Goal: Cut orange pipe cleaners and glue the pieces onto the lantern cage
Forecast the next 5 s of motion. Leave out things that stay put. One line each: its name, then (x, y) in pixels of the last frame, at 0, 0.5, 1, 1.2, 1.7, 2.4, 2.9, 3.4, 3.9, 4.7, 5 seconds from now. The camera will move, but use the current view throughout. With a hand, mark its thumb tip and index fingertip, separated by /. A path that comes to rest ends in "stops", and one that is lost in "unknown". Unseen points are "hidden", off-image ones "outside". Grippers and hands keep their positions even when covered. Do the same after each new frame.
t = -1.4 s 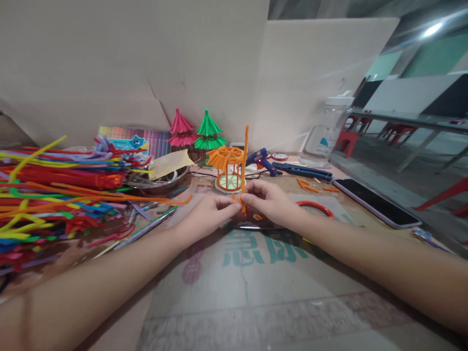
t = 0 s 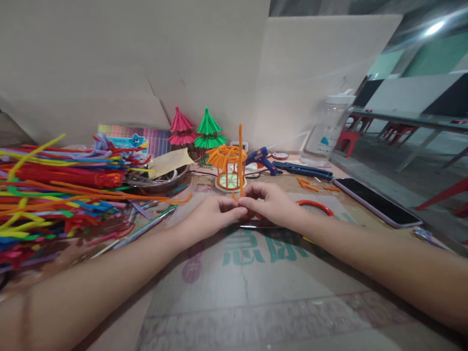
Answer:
long orange pipe cleaner: (241, 163) (242, 167) (239, 165) (234, 164) (246, 166) (250, 167) stops
red and yellow handled scissors: (301, 216) (301, 216) (296, 224) (296, 227) (326, 205) (309, 213) stops
right hand: (239, 202)/(243, 203) (268, 200)/(265, 200) (314, 224)/(281, 217) (306, 224)/(289, 224) (314, 218)/(300, 204) (311, 223)/(292, 223) (309, 223)/(290, 224) (310, 224)/(290, 225) (308, 223)/(294, 224) (307, 223)/(295, 226) (308, 228)/(297, 227)

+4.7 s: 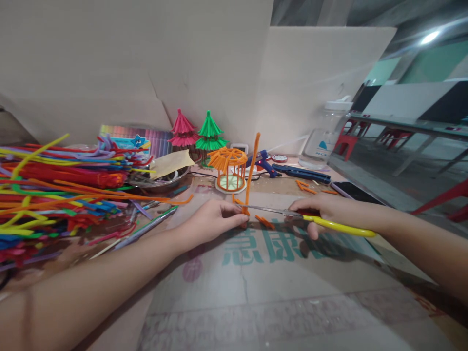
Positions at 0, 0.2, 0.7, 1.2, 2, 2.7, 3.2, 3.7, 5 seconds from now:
long orange pipe cleaner: (252, 171) (253, 171) (233, 178) (233, 177) (233, 176) (255, 175) (249, 173) (251, 173) (239, 176)
short orange pipe cleaner piece: (242, 207) (242, 207) (242, 205) (242, 204) (239, 200) (242, 202) (237, 198) stops
left hand: (248, 219)/(247, 228) (248, 219)/(247, 229) (244, 210)/(241, 222) (237, 197)/(236, 210) (239, 200)/(239, 212) (247, 211)/(251, 219) (245, 209)/(250, 219) (245, 211)/(248, 217) (245, 211)/(246, 221)
right hand: (305, 225)/(293, 228) (305, 230)/(295, 229) (300, 224)/(297, 215) (306, 225)/(292, 216) (231, 185)/(237, 192) (241, 192)/(244, 203) (239, 202)/(241, 204) stops

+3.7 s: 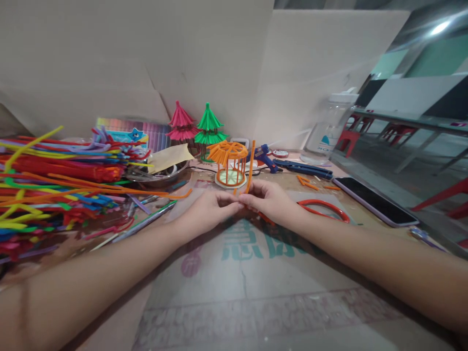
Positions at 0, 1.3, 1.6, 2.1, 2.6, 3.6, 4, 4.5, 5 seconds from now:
long orange pipe cleaner: (251, 168) (238, 170) (234, 173) (243, 174) (238, 173) (237, 171) (243, 170) stops

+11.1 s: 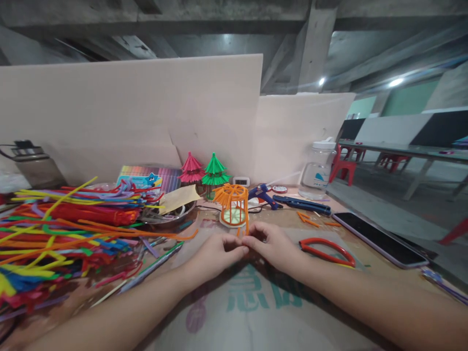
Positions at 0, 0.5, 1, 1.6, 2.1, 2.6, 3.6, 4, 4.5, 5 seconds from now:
orange pipe cleaner lantern cage: (233, 205) (233, 205) (233, 205) (233, 205) (242, 197) (233, 206) stops
short orange pipe cleaner piece: (239, 234) (241, 236) (247, 240) stops
right hand: (242, 239)/(246, 244) (247, 233)/(248, 232) unknown

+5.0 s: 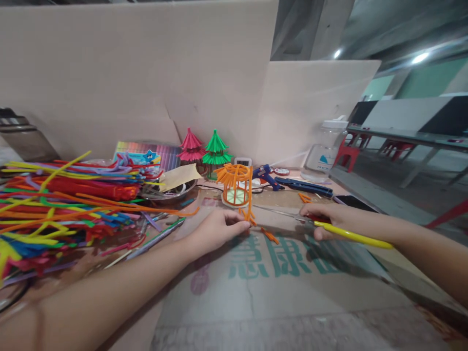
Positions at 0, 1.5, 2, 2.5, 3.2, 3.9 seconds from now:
red and yellow handled scissors: (316, 223) (308, 231) stops
right hand: (308, 236)/(305, 223) (302, 245)/(297, 237) (302, 246)/(297, 239) (297, 245)/(299, 240) (304, 245)/(301, 242) (303, 245)/(298, 238)

